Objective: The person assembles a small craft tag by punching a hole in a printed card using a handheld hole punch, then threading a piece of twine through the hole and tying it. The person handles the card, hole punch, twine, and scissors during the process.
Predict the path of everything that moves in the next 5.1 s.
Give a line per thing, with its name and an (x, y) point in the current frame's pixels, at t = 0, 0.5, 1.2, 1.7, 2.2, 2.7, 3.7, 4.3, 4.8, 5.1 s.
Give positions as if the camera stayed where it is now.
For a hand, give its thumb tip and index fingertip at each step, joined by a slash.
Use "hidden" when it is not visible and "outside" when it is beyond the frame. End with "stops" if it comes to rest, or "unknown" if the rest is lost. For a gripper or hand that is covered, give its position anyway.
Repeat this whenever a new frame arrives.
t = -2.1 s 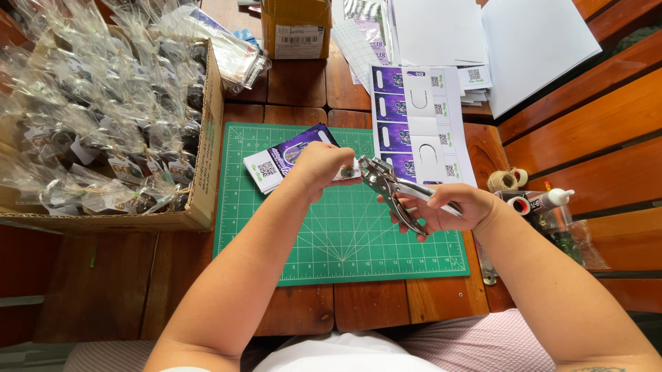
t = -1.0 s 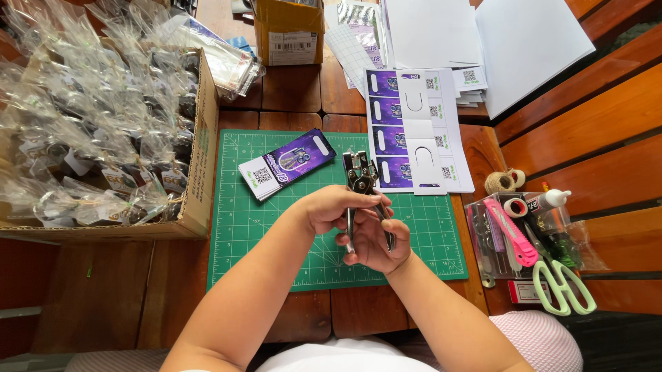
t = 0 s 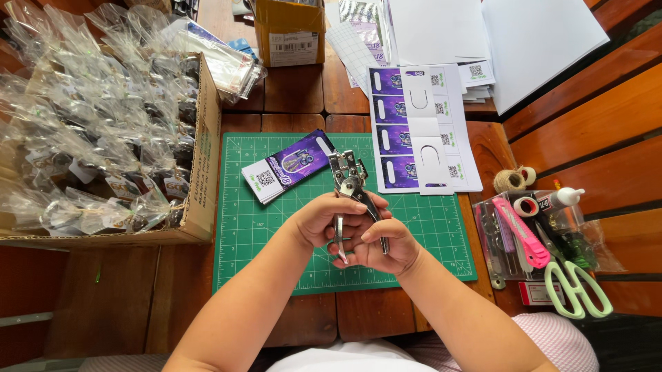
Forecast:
small white and orange tag: hidden hidden hidden (342, 156) (336, 155) (330, 144) (335, 141) (334, 139) (341, 147) (342, 150)
left hand: (365, 211)/(385, 204) (383, 211)/(383, 210) (381, 206)/(380, 208) (320, 141)/(355, 180) (332, 144)/(341, 156) (338, 142)/(330, 123) (394, 216)/(385, 209) (397, 218)/(381, 214) (344, 148)/(343, 151) (340, 152)/(344, 152)
right hand: (369, 239)/(330, 221) (359, 238)/(342, 232) (356, 239)/(348, 231) (368, 247)/(342, 230) (377, 245)/(337, 228) (390, 241)/(333, 226) (375, 240)/(344, 235) (375, 246)/(360, 233) (385, 241)/(347, 223) (400, 229)/(348, 220)

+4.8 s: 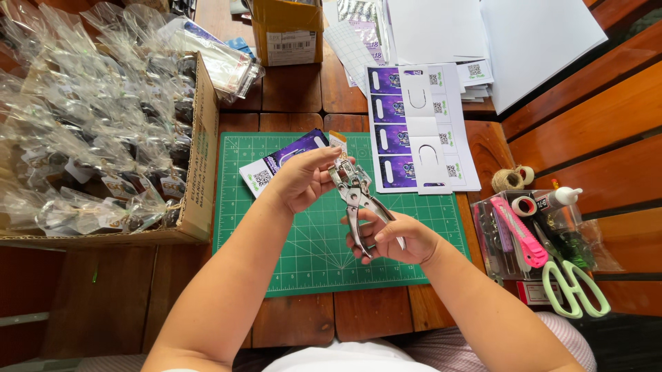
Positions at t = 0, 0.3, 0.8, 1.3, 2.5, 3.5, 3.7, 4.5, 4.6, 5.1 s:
metal hole punch pliers: (358, 197) (361, 200) (373, 208) (436, 176) (293, 81) stops
small white and orange tag: (337, 146) (339, 149) (333, 148) (331, 158) (360, 184) (350, 174) (351, 176) (351, 182) stops
ball of jute twine: (507, 181) (507, 181) (507, 181) (507, 181) (507, 181) (507, 181) (507, 181) (443, 192) (434, 193) (386, 202)
left hand: (340, 147)/(340, 150) (337, 151)/(341, 151) (323, 151)/(336, 145) (325, 170)/(340, 149) (366, 189)/(370, 181) (357, 178)/(358, 168) (358, 175)/(358, 174) (349, 179)/(347, 164) (342, 175)/(339, 163) (376, 203)/(371, 190)
right hand: (382, 240)/(344, 222) (396, 229)/(344, 219) (423, 236)/(352, 230) (478, 217)/(407, 182) (304, 106)/(300, 67) (364, 225)/(366, 224) (361, 227)/(368, 225) (500, 171)/(505, 171) (500, 170)/(503, 171) (384, 219)/(378, 197)

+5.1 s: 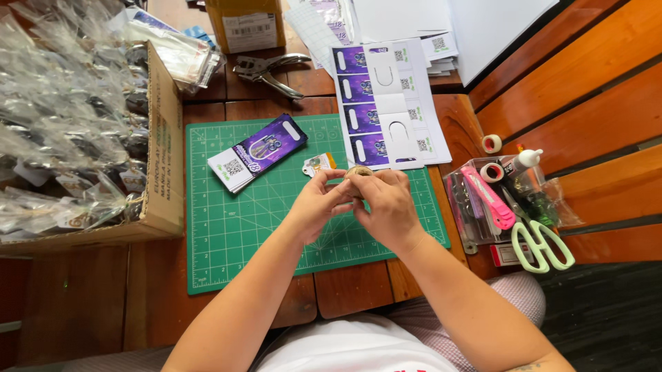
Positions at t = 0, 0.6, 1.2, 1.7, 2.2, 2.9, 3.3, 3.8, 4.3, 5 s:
small white and orange tag: (319, 164) (319, 164) (319, 164) (319, 164) (330, 168) (335, 168) (332, 162) (336, 162) (340, 163) (345, 166)
ball of jute twine: (359, 180) (349, 198) (346, 206) (344, 194) stops
left hand: (350, 182)/(345, 171) (343, 199)/(349, 183) (340, 204)/(337, 198) (316, 181)/(300, 173) (321, 170)/(317, 163) (347, 171)/(338, 160) (339, 166)/(336, 150) (346, 166)/(338, 153) (344, 170)/(335, 155) (349, 167)/(352, 162)
right hand: (359, 197)/(350, 176) (375, 182)/(367, 169) (366, 187)/(365, 182) (374, 183)/(372, 176) (369, 183)/(371, 173) (348, 170)/(356, 165) (345, 170)/(353, 162) (340, 170)/(352, 161) (340, 164)/(356, 156) (365, 151)/(361, 140)

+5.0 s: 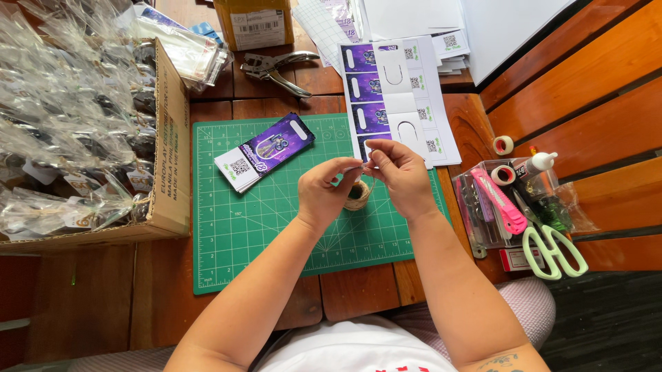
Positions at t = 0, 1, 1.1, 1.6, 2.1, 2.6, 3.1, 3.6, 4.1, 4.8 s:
small white and orange tag: (354, 168) hidden hidden hidden hidden hidden hidden hidden hidden (297, 210)
scissors with light green handles: (544, 235) (544, 235) (544, 235) (544, 235) (544, 235) (540, 238) (563, 244) (430, 242) (398, 227) (403, 216)
left hand: (358, 169)/(361, 165) (372, 166)/(376, 173) (377, 167)/(379, 173) (377, 176)/(375, 178) (361, 177)/(360, 174) (356, 172)/(359, 172) (359, 169)/(358, 168) (370, 171)/(367, 168) (376, 174)/(370, 171) (311, 197)/(307, 184)
right hand: (374, 153)/(370, 142) (377, 151)/(374, 150) (385, 144)/(381, 145) (428, 153)/(422, 155) (408, 181)/(410, 177) (539, 252)/(547, 234) (561, 261)/(567, 236) (413, 281)/(420, 229) (387, 250)/(391, 225) (396, 229)/(396, 210)

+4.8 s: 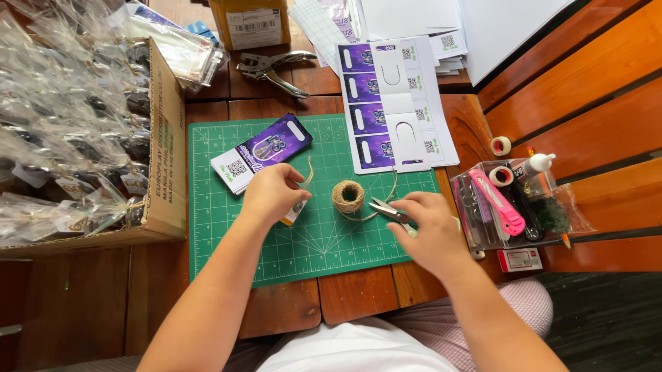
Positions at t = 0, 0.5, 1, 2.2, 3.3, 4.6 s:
ball of jute twine: (348, 196) (348, 196) (341, 191) (342, 160) (350, 209) (354, 223)
scissors with light green handles: (401, 217) (423, 226) stops
left hand: (308, 198)/(304, 184) (322, 201)/(322, 176) (345, 216)/(329, 204) (335, 171)/(331, 140) (357, 215)/(359, 207) (355, 208)/(361, 204)
right hand: (394, 229)/(393, 210) (351, 222)/(361, 202) (363, 201)/(360, 200) (355, 187)/(353, 184) (354, 211)/(354, 187) (371, 229)/(379, 221)

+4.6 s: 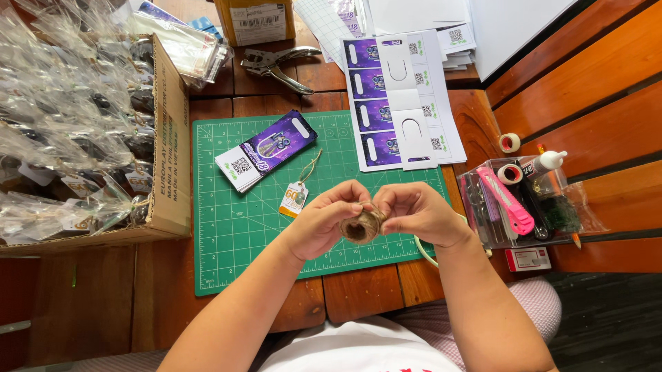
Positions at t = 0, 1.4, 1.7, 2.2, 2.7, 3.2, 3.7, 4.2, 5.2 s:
ball of jute twine: (361, 224) (348, 181) (348, 179) (349, 186) (348, 191) (348, 193) (350, 196) (351, 196) (342, 192)
left hand: (361, 208)/(367, 203) (337, 165)/(342, 160) (339, 163)/(342, 159) (346, 169)/(349, 164) (351, 176)/(352, 172) (351, 180)/(352, 174) (352, 182)/(349, 178) (353, 180)/(348, 178) (337, 169)/(334, 167)
right hand: (377, 228)/(385, 220) (358, 194)/(367, 196) (370, 182)/(373, 184) (367, 176)/(365, 165) (368, 178)/(367, 176) (375, 174)/(366, 166) (358, 190)/(359, 174) (360, 180)/(358, 176) (367, 179)/(367, 178)

